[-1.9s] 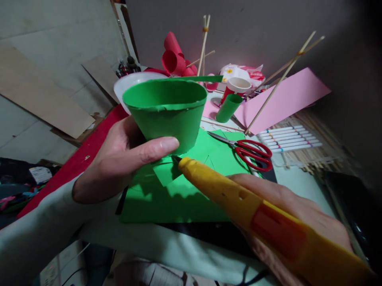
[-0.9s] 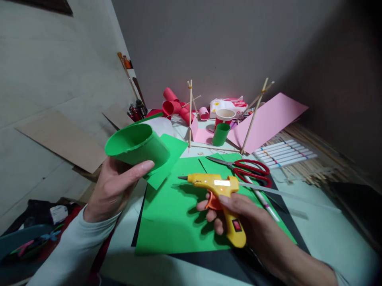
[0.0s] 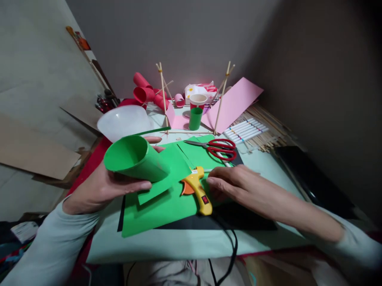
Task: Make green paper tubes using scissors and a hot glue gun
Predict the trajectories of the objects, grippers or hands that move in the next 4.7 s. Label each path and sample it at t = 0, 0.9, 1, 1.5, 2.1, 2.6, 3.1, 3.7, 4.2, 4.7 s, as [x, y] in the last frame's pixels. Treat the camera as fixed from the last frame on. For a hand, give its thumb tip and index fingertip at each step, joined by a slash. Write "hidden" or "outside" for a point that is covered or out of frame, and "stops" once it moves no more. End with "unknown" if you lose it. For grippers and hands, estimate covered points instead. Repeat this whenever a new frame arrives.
large green paper tube with square base: [140, 162] [156, 186] [156, 183] [158, 173] [158, 165] [147, 151] [153, 165] [167, 183] [164, 197] [166, 228]
thin green paper strip: [154, 131] [129, 160] [132, 158] [149, 149] [167, 140] [188, 129] [173, 140] hidden hidden [151, 155]
left hand: [155, 184]/[157, 140] [126, 157]/[160, 159] [124, 143]/[152, 145] [139, 141]/[157, 146] [138, 147]/[156, 150] [110, 131]/[149, 133] [121, 151]/[151, 145] [144, 167]/[164, 164] [140, 173]/[157, 172] [148, 204]/[183, 201]
right hand: [204, 181]/[207, 189] [158, 201]/[134, 174] [160, 202]/[135, 175] [161, 189]/[142, 157] [166, 196]/[151, 114] [201, 144]/[196, 126] [201, 150]/[194, 143] [181, 162]/[174, 162] [170, 155]/[167, 156] [164, 152]/[161, 155]

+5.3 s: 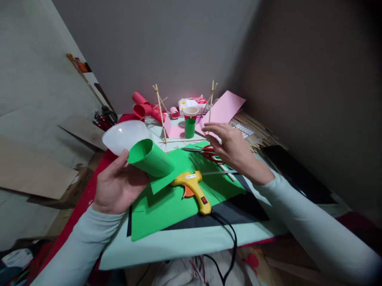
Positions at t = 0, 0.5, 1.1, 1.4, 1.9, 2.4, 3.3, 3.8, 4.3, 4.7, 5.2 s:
large green paper tube with square base: [152, 160] [158, 160] [168, 177] [165, 182] [140, 166] [139, 158] [151, 171] [154, 175] [157, 178] [159, 180] [160, 184]
red-handled scissors: [206, 152] [206, 152] [206, 152] [206, 152] [206, 152] [206, 152] [207, 173] [203, 179] [207, 181] [211, 180] [215, 179]
left hand: [128, 144]/[148, 144] [135, 152]/[153, 147] [162, 173]/[164, 152] [160, 169]/[165, 155] [133, 155]/[138, 153] [128, 155]/[132, 146] [155, 161]/[147, 149] unknown
right hand: [205, 138]/[199, 135] [178, 159]/[176, 149] [185, 159]/[180, 159] [178, 160]/[177, 156] [207, 141]/[206, 137] [216, 153]/[208, 152] [198, 181]/[197, 170] [194, 184]/[195, 176] [204, 179]/[201, 180] [207, 177]/[205, 180] [203, 186]/[203, 180]

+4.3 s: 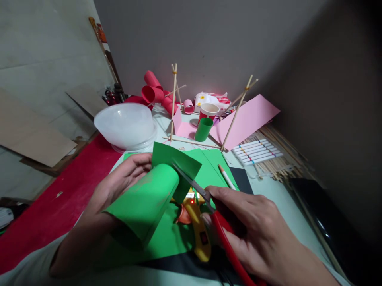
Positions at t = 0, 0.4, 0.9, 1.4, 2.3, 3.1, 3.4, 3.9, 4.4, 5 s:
large green paper tube with square base: [144, 198] [147, 202] [147, 208] [150, 215] hidden [147, 226] [149, 205] [151, 175] [156, 171] [155, 175]
red-handled scissors: [215, 213] [221, 213] [226, 212] [223, 220] [228, 226] [223, 226] [223, 217] [220, 208] [230, 214] [239, 224]
right hand: [214, 216]/[209, 215] [220, 216]/[215, 215] [210, 225]/[211, 212] [206, 229]/[208, 214] [215, 231]/[220, 230] [209, 231]/[217, 232] [209, 221]/[209, 216] [208, 216]/[210, 209] [212, 213]/[212, 202] [224, 219]/[222, 202]

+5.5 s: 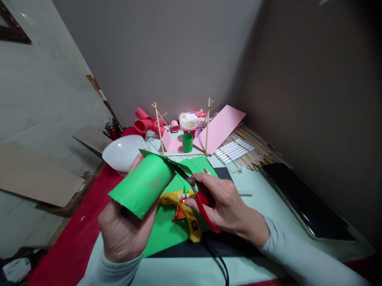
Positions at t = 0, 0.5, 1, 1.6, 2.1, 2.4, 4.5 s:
large green paper tube with square base: [142, 185] [145, 188] [150, 187] [150, 187] [150, 180] [150, 181] [152, 194]
red-handled scissors: [198, 195] [199, 194] [201, 192] [204, 194] [205, 184] [207, 176] [197, 195]
left hand: [123, 174]/[133, 153] [133, 179]/[140, 156] [140, 180]/[143, 157] [141, 177]/[145, 156] [147, 171]/[150, 149] [147, 167]/[155, 150] [149, 183]/[157, 154]
right hand: [186, 202]/[190, 187] [186, 199]/[191, 186] [187, 197]/[193, 186] [196, 194]/[195, 190] [196, 185]/[200, 186] [199, 178]/[209, 177] [186, 204]/[190, 193]

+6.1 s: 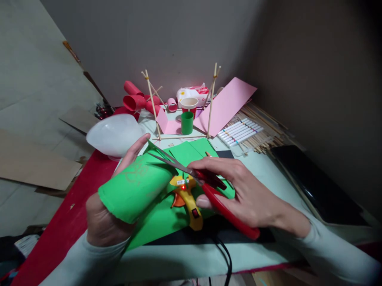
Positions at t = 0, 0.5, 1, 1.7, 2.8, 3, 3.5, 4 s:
red-handled scissors: [206, 184] [200, 180] [199, 185] [198, 185] [198, 187] [198, 183] [199, 182] [199, 176]
right hand: [190, 195]/[189, 179] [191, 187]/[191, 170] [193, 192]/[190, 174] [191, 191]/[190, 174] [191, 193]/[192, 179] [184, 196]/[192, 177] [187, 192]/[187, 172] [193, 187]/[189, 166]

